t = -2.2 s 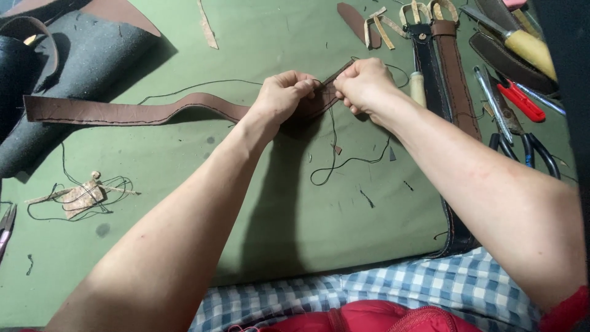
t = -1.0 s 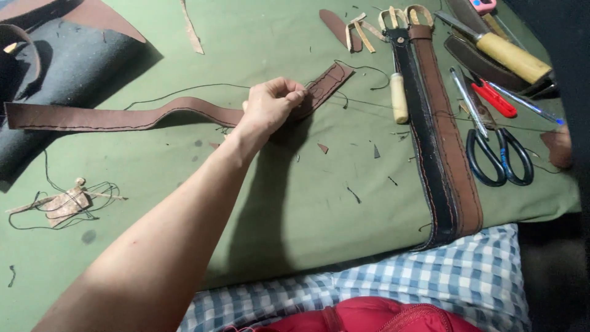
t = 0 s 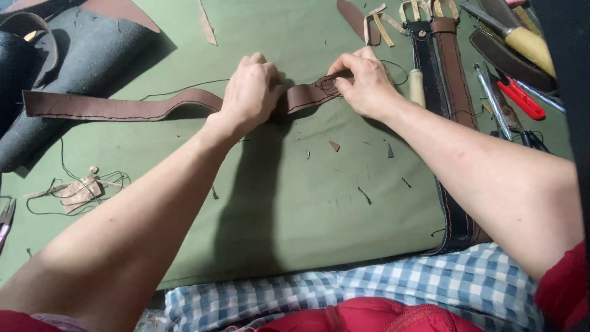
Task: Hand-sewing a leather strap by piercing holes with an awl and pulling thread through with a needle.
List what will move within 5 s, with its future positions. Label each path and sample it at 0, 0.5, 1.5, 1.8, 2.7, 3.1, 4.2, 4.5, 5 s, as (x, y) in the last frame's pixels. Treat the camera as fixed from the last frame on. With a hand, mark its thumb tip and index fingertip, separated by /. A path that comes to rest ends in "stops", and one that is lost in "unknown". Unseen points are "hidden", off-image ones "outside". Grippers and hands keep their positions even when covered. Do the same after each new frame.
brown leather strap: (194, 96) (194, 97) (193, 98) (191, 100) (194, 103) (193, 103) (195, 101) (197, 104) (197, 110)
black thread with needle: (198, 85) (239, 93) (219, 82) (201, 86) (204, 86) (200, 84) (194, 84) (214, 78) (214, 78)
left hand: (289, 84)/(282, 84) (223, 106)/(221, 104) (309, 73)/(312, 81) (306, 79)/(293, 86) (304, 84)/(302, 88) (304, 85)/(301, 91) (292, 82)/(294, 85) (295, 70)/(289, 67) (318, 85)/(313, 89)
right hand: (339, 80)/(332, 77) (340, 81)/(331, 77) (333, 73)/(332, 72) (335, 73)/(333, 72) (328, 76)/(327, 74) (318, 75)/(322, 78) stops

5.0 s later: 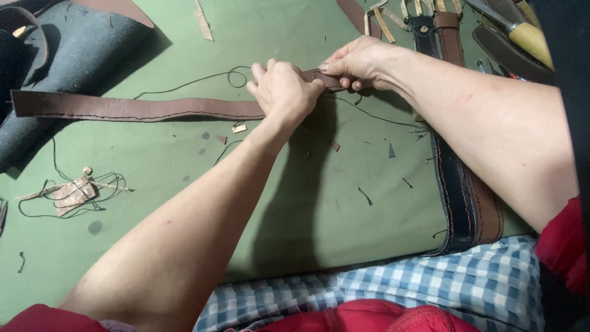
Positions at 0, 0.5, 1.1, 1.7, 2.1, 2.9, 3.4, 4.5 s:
brown leather strap: (192, 108) (192, 108) (169, 111) (163, 112) (152, 111) (184, 111) (166, 113) (172, 113)
black thread with needle: (217, 75) (217, 75) (182, 88) (180, 88) (163, 94) (190, 85) stops
left hand: (317, 83)/(311, 87) (312, 88)/(304, 90) (289, 63)/(302, 63) (291, 74)/(292, 82) (275, 72)/(273, 83) (300, 79)/(288, 88) (302, 88)/(293, 93) (303, 87)/(294, 93)
right hand: (320, 71)/(323, 71) (316, 70)/(322, 75) (318, 71)/(321, 71) (318, 71)/(320, 72) (326, 70)/(324, 69) (347, 71)/(348, 76) (360, 76)/(363, 66) (334, 89)/(324, 84)

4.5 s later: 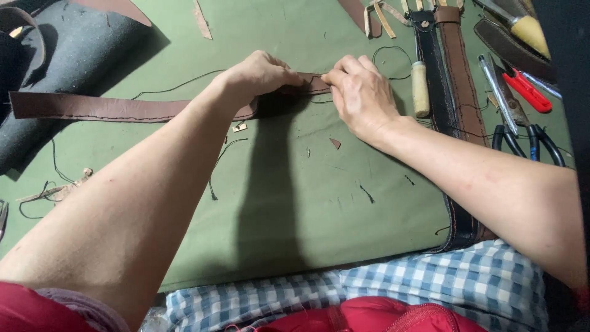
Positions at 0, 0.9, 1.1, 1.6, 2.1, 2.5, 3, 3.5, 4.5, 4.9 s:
brown leather strap: (173, 110) (217, 113) (218, 114) (219, 114) (214, 115) (221, 112) (199, 80) (162, 102) (179, 104) (178, 105)
awl with pale wooden handle: (419, 81) (419, 81) (419, 81) (419, 81) (419, 81) (419, 81) (419, 81) (419, 81) (419, 81) (426, 96)
black thread with needle: (194, 79) (290, 60) (289, 60) (300, 67) (228, 49) (177, 41) (190, 43) stops
left hand: (305, 83)/(295, 88) (281, 50)/(269, 67) (284, 48)/(282, 57) (291, 65)/(287, 75) (180, 39)/(189, 45) (295, 39)/(269, 56) (190, 94)/(179, 102) (74, 69)/(32, 53) (305, 81)/(301, 84) (305, 79)/(302, 83)
right hand: (336, 84)/(326, 79) (340, 76)/(335, 69) (338, 78)/(336, 69) (338, 74)/(335, 70) (337, 75)/(335, 71) (339, 73)/(336, 68) (339, 74)/(336, 69) (338, 75)/(336, 68) (338, 75)/(335, 70) (412, 66)/(426, 52)

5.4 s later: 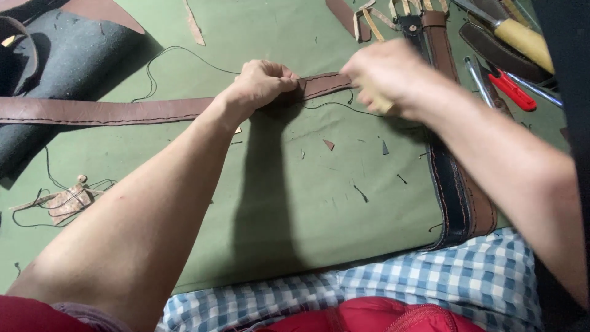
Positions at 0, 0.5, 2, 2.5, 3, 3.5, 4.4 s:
awl with pale wooden handle: (372, 97) (330, 116) (332, 110) (328, 104) (330, 110) stops
right hand: (347, 73)/(347, 75) (321, 98)/(312, 109) (319, 93)/(319, 63) (318, 92)/(315, 61) (316, 96)/(313, 75) stops

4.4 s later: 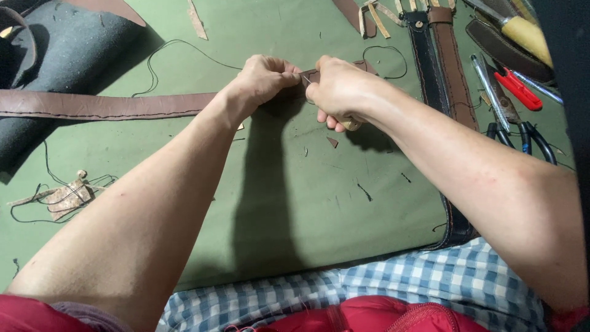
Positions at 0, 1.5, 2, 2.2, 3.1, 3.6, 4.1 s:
brown leather strap: (175, 105) (175, 108) (176, 113) (174, 114) (186, 114) stops
awl with pale wooden handle: (334, 109) (339, 119) (336, 125) (335, 126) (327, 126) (328, 126) (331, 127)
left hand: (297, 77)/(299, 81) (295, 80)/(297, 81) (301, 83)/(305, 82) (301, 82)/(305, 81) (292, 74)/(301, 72) stops
right hand: (320, 90)/(321, 68) (315, 88)/(311, 78) (317, 87)/(312, 79) (318, 89)/(313, 81) (314, 94)/(311, 72) stops

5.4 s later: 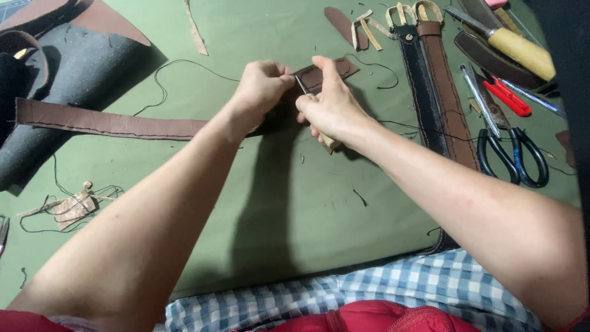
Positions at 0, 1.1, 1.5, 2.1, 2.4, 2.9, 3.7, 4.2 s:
awl with pale wooden handle: (319, 124) (321, 111) (317, 109) (335, 121) (336, 111) (325, 118) stops
left hand: (291, 78)/(291, 79) (297, 81)/(294, 81) (294, 79)/(292, 81) (301, 83)/(300, 83) (296, 71)/(306, 68) (294, 75)/(292, 87) (298, 89)/(297, 95) (290, 82)/(293, 81)
right hand: (310, 102)/(318, 58) (307, 92)/(312, 70) (310, 88)/(304, 82) (320, 106)/(311, 67) (319, 97)/(311, 73) (312, 91)/(303, 72) (311, 97)/(306, 85) (302, 96)/(309, 75)

